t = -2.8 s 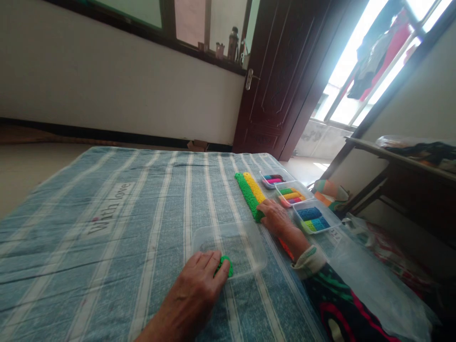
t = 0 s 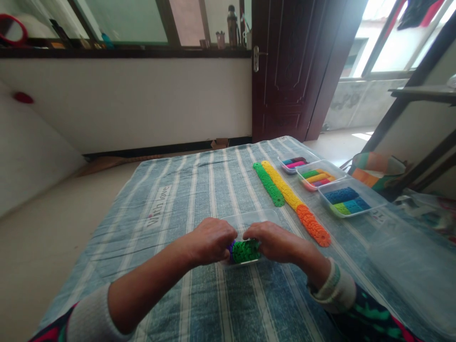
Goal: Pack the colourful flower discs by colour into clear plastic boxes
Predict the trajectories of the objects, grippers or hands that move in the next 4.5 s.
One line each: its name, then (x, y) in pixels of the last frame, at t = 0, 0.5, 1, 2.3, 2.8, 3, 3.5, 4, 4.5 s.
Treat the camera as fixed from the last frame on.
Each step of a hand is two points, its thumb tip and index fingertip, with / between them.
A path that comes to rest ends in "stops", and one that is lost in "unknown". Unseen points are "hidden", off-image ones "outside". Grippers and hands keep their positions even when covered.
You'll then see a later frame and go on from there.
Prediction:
left hand: (226, 255)/(226, 253) (223, 261)/(227, 257) (226, 263)/(229, 261) (232, 267)/(236, 262) (237, 265)/(240, 261) (236, 266)/(240, 261) (231, 267)/(234, 263) (234, 265)/(233, 263) (235, 265)/(232, 263)
right hand: (262, 248)/(249, 249) (263, 248)/(247, 249) (261, 247)/(247, 248) (263, 248)/(250, 251) (263, 248)/(251, 252) (263, 247)/(251, 250) (263, 247)/(253, 252) (263, 248)/(256, 253) (261, 248)/(257, 255)

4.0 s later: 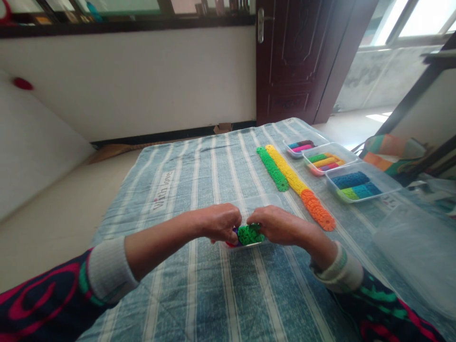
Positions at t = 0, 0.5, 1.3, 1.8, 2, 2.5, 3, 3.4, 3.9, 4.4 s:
left hand: (235, 245)/(234, 244) (236, 245)/(233, 244) (232, 245)/(229, 247) (233, 245)/(230, 245) (232, 246)/(231, 244) (232, 246)/(232, 244) (230, 247)/(232, 244) (229, 245)/(234, 244) stops
right hand: (264, 231)/(256, 236) (262, 230)/(258, 237) (254, 237)/(253, 236) (253, 236)/(252, 235) (253, 237)/(253, 235) (255, 237)/(255, 236) (256, 232)/(256, 233) (260, 225)/(255, 231) stops

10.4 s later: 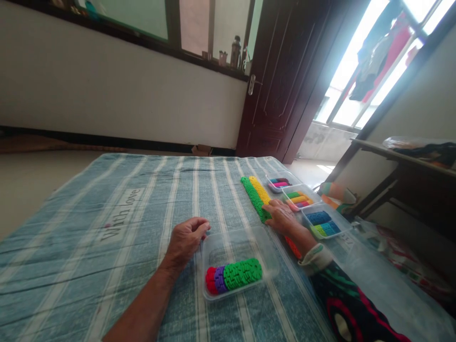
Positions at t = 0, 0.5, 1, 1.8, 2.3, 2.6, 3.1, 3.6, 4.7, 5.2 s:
green flower discs: (266, 219) (266, 217) (269, 223) (256, 264) (250, 268) (249, 267) (247, 270) (247, 270) (260, 270) (260, 270)
right hand: (266, 223)/(262, 212) (269, 221)/(263, 215) (269, 225)/(269, 224) (266, 257)/(248, 263) (260, 261)/(243, 265) (258, 263)/(243, 265) (244, 279)/(240, 270) (248, 279)/(238, 271) (267, 215)/(260, 205) (266, 215)/(261, 208)

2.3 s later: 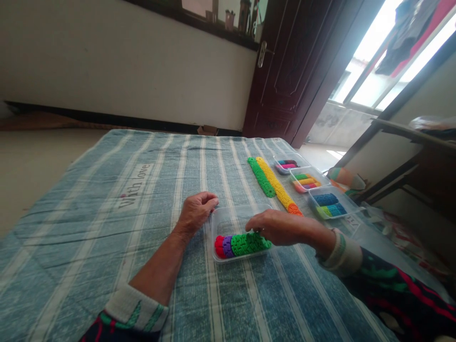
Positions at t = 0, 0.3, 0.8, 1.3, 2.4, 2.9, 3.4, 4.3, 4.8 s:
green flower discs: (254, 237) (253, 237) (251, 239) (250, 240) (262, 241) stops
right hand: (264, 233)/(247, 236) (261, 234)/(247, 236) (248, 247)/(244, 239) (252, 247)/(242, 240) (271, 194)/(264, 184) (270, 194)/(266, 187) (271, 192)/(266, 190) (272, 189)/(268, 189) (223, 230)/(226, 236)

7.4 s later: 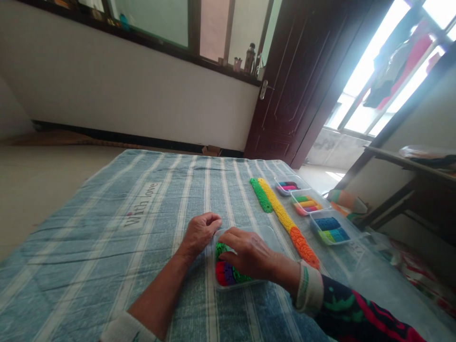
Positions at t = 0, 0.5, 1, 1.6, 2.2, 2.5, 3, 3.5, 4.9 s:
green flower disc: hidden (233, 252) (231, 252) (227, 248) (223, 244) stops
right hand: (223, 255)/(221, 249) (274, 203)/(271, 203) (232, 257)/(239, 249) (226, 257)/(230, 248) (231, 243)/(228, 241) (236, 243)/(228, 247) (233, 245)/(227, 250) (234, 244)/(225, 249) (272, 207)/(267, 207)

